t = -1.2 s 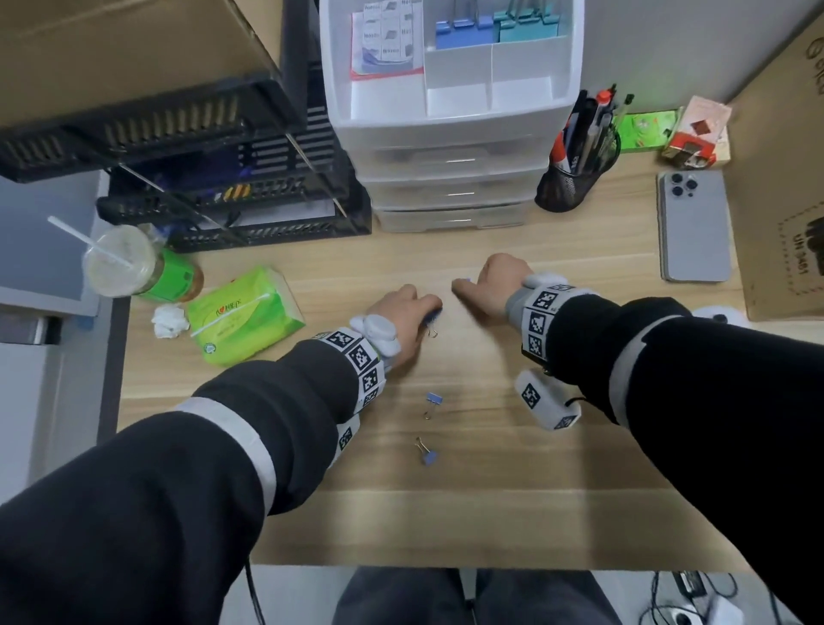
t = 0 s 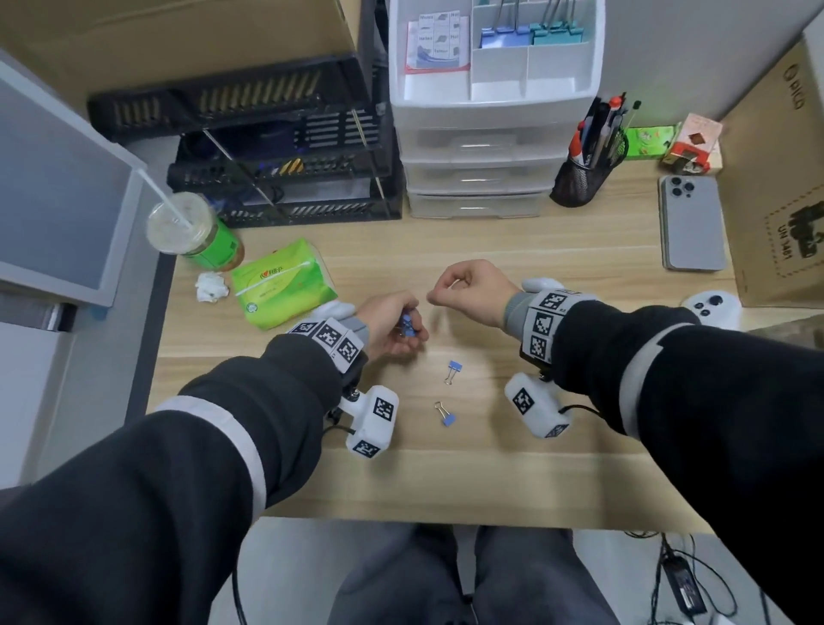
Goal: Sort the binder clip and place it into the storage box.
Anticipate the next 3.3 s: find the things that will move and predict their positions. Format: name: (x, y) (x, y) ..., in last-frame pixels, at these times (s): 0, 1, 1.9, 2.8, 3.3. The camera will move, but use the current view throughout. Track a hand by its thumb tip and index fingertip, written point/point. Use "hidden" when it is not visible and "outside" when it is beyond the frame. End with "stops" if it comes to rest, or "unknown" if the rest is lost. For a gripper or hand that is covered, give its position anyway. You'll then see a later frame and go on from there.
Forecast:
small blue binder clip: (455, 369) (512, 371) hidden hidden hidden
small blue binder clip: (447, 417) (452, 417) (451, 306) hidden hidden
left hand: (414, 308)/(415, 326) (450, 415)/(454, 410) (472, 281)/(474, 298) (512, 50)/(512, 37) (494, 80)/(496, 70)
right hand: (429, 296)/(438, 298) (509, 382)/(513, 374) (462, 300)/(479, 295) (571, 33)/(568, 31) (557, 86)/(551, 76)

